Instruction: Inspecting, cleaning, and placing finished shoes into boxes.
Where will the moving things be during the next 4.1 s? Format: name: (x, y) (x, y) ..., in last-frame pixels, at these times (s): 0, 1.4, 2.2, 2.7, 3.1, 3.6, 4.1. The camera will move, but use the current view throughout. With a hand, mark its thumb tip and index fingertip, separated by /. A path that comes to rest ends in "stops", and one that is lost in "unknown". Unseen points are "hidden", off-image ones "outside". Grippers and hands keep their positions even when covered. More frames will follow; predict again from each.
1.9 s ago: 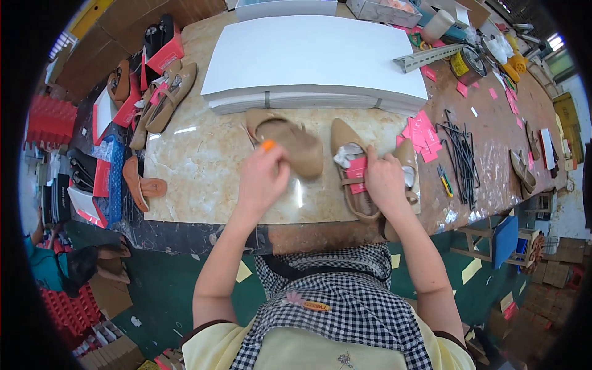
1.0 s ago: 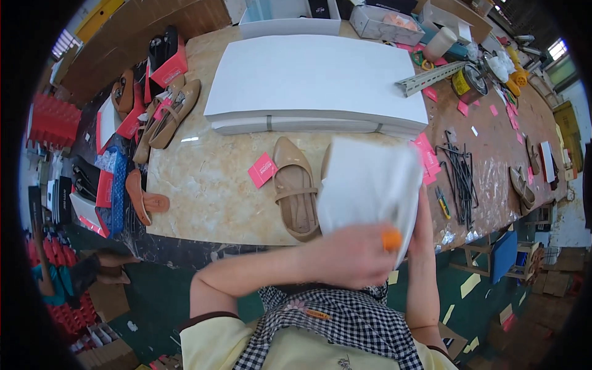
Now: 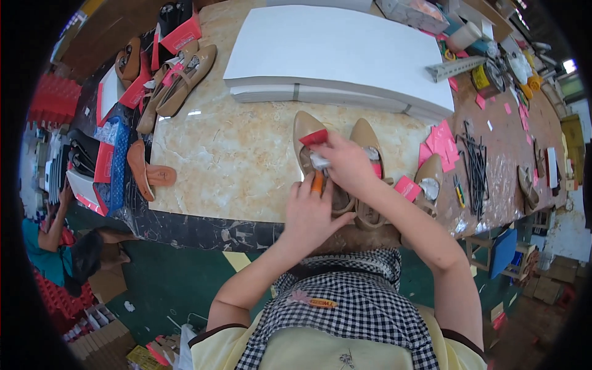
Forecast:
tan strap shoe with pink tag: (317, 165) (321, 166) (323, 180) (314, 168) (323, 155) (323, 149) (322, 165)
white stuffing paper: (319, 162) (313, 147) (326, 156) (316, 143) (321, 126) (322, 126) (317, 138)
black plastic shoe support stick: hidden hidden (465, 167) (495, 189) (476, 147) (337, 153) (329, 179)
left hand: (341, 211)/(325, 177) (350, 216)/(341, 184) (286, 168)/(325, 174) (268, 169)/(318, 171) (285, 155)/(328, 150) (289, 159)/(314, 144) (289, 173)/(303, 161)
right hand: (330, 164)/(322, 152) (316, 145)/(319, 121) (468, 184)/(469, 185) (498, 178)/(496, 178) (466, 161)/(470, 151) (357, 193)/(351, 174) (349, 200)/(344, 178)

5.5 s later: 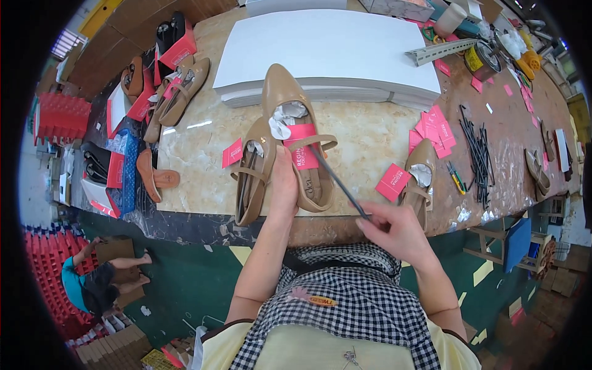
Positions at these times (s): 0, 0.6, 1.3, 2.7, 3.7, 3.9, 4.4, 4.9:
tan strap shoe with pink tag: (298, 139) (306, 152) (307, 151) (288, 154) (288, 154) (288, 154) (288, 154) hidden
tan strap shoe with pink tag: (418, 183) (418, 183) (418, 183) (347, 148) (333, 139) (334, 146) (329, 176) hidden
black plastic shoe support stick: (339, 183) (334, 162) (287, 150) (286, 168) (286, 168) (286, 168) (286, 168) hidden
black plastic shoe support stick: hidden hidden hidden (463, 201) (356, 157) (357, 153) (325, 181) hidden
left hand: (275, 146)/(308, 142) (273, 166)/(299, 149) (282, 143)/(286, 138) (330, 162)/(359, 166) (319, 166)/(323, 146) (321, 171)/(328, 148) (315, 201)/(303, 171) (213, 123)/(221, 103)
right hand: (363, 222)/(358, 203) (338, 180)/(334, 162) (386, 183)/(381, 172) (496, 206)/(497, 201) (363, 190)/(355, 171) (361, 176)/(356, 160) (393, 201)/(383, 188) (433, 213)/(432, 202)

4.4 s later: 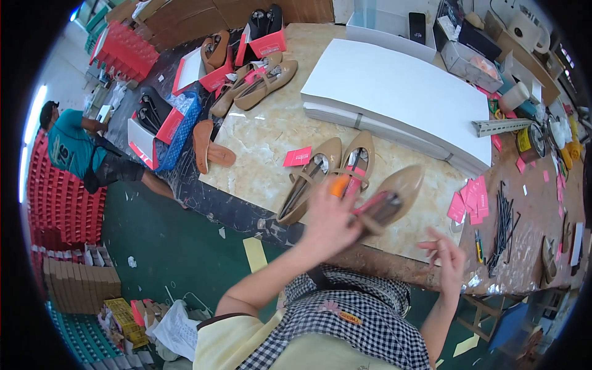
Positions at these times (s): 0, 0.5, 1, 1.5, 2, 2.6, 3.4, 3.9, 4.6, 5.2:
tan strap shoe with pink tag: (387, 203) hidden hidden hidden hidden hidden hidden hidden (276, 88) (276, 88)
tan pointed strap shoe: (547, 259) (547, 259) (547, 259) (547, 259) (547, 259) (533, 238) (518, 231) (375, 186) stops
tan pointed strap shoe: (547, 277) (547, 277) (547, 277) (547, 277) (547, 277) (547, 256) (528, 243) (408, 193) (423, 178) (412, 194)
white stuffing paper: hidden hidden hidden hidden hidden hidden hidden hidden (423, 210) (408, 185)
left hand: (364, 222)/(364, 192) (303, 118)/(311, 103) (466, 237)/(469, 223) (447, 271)/(465, 265) (446, 273)/(468, 263) (446, 283)/(471, 265) (455, 277)/(482, 259) (395, 79)/(395, 61) (410, 217)/(411, 198) (415, 254)/(419, 238)
right hand: (430, 243)/(425, 230) (455, 266)/(456, 257) (478, 297)/(478, 290) (527, 350)/(533, 345) (533, 301)/(540, 284) (539, 264)/(538, 264) (521, 250)/(520, 243) (388, 205)/(391, 194) (422, 244)/(433, 209) (412, 196)/(408, 178)

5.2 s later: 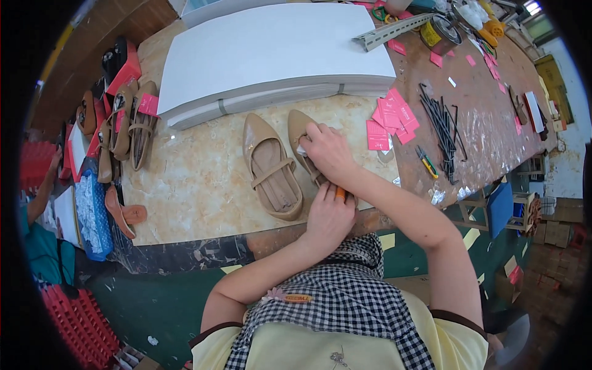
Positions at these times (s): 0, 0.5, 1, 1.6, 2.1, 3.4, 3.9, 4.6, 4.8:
tan pointed strap shoe: (272, 166) (272, 166) (272, 166) (272, 166) (264, 164) (259, 141) (268, 147) (200, 180) (190, 185)
white stuffing paper: (303, 148) (313, 141) stops
white stuffing paper: hidden hidden (275, 75) (280, 166) (263, 161) (253, 120) (265, 129) (194, 170) (190, 172)
black plastic shoe support stick: hidden hidden hidden hidden hidden (357, 168) (286, 150) (194, 184) (184, 195)
left hand: (353, 208)/(348, 191) (346, 199)/(335, 187) (335, 105)/(332, 99) (274, 167)/(259, 140) (319, 214)/(301, 187) (220, 166)/(257, 146) (228, 180)/(254, 145) (194, 183)/(183, 174) (296, 168)/(279, 150)
right hand: (318, 153)/(304, 136) (317, 139)/(317, 118) (389, 161)/(388, 136) (292, 172)/(285, 124) (269, 158)/(262, 145) (374, 186)/(369, 169) (307, 180)/(300, 163) (437, 125)/(439, 117) (444, 125)/(449, 121)

